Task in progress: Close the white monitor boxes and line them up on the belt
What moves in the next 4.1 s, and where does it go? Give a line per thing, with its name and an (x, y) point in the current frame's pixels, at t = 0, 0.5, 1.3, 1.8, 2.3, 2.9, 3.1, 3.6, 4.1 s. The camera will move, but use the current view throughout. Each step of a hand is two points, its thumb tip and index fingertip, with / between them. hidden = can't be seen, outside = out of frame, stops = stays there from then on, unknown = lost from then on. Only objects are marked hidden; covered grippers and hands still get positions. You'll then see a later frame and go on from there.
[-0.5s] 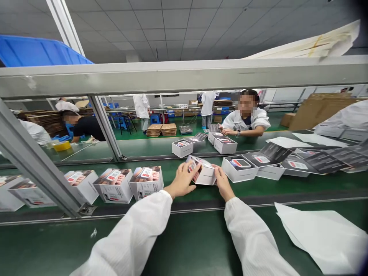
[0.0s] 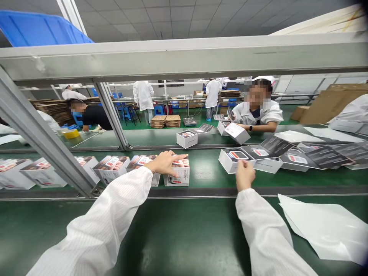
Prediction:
white monitor box: (177, 172) (164, 172) (129, 167) stops
white monitor box: (236, 160) (227, 163) (214, 164) (188, 168) (168, 171) (154, 170) stops
white monitor box: (266, 161) (266, 161) (266, 161) (266, 161) (226, 155) (230, 151) (240, 153) (195, 165) (174, 167)
white monitor box: (296, 161) (296, 161) (296, 161) (296, 161) (296, 161) (296, 161) (296, 161) (296, 161) (230, 158)
left hand: (180, 176)/(187, 155) (170, 177)/(177, 156) (204, 178)/(205, 157) (186, 177)/(193, 153) (172, 177)/(177, 154) (208, 165)/(205, 150) (205, 169)/(204, 151) (186, 171)/(191, 152) (174, 168)/(177, 153)
right hand: (246, 160)/(246, 161) (244, 163)/(245, 159) (224, 165)/(221, 162) (231, 163)/(230, 163) (237, 156)/(237, 154) (218, 161)/(218, 157) (223, 161)/(220, 157) (251, 160)/(250, 162) (241, 160)/(242, 157)

